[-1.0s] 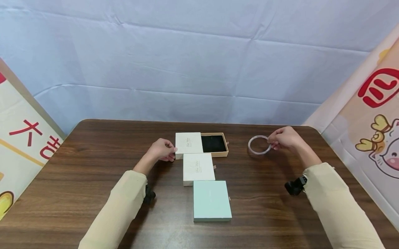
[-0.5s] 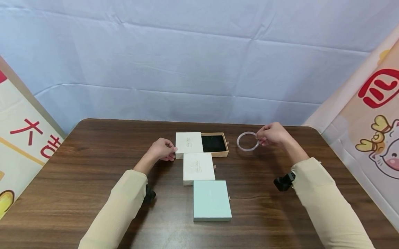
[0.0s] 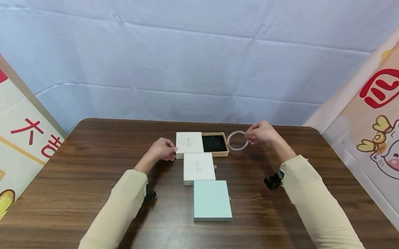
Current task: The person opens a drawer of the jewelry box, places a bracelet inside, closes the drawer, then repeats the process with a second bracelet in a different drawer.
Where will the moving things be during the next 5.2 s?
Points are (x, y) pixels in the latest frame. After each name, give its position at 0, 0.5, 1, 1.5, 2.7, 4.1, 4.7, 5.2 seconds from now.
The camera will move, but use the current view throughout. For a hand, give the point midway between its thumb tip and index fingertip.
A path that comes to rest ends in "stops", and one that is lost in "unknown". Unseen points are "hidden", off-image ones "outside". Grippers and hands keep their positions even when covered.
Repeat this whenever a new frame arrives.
translucent pale bangle bracelet: (238, 140) (232, 139) (227, 141) (226, 141) (217, 142) (211, 142) stops
right hand: (250, 136) (243, 135) (239, 136) (238, 136) (231, 138) (236, 140) (234, 144) (234, 144)

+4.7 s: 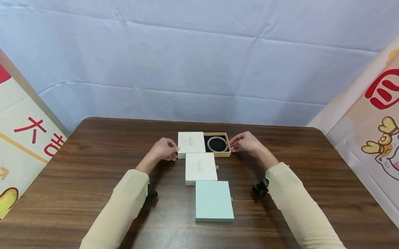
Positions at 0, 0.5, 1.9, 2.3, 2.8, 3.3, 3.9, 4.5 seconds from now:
tan jewelry box drawer with black lining: (217, 144) (217, 144) (215, 143) (214, 143) (211, 144) (211, 144) (206, 143) hidden
right hand: (236, 144) (236, 145) (235, 143) (234, 144) (227, 144) (227, 144) (220, 145) unknown

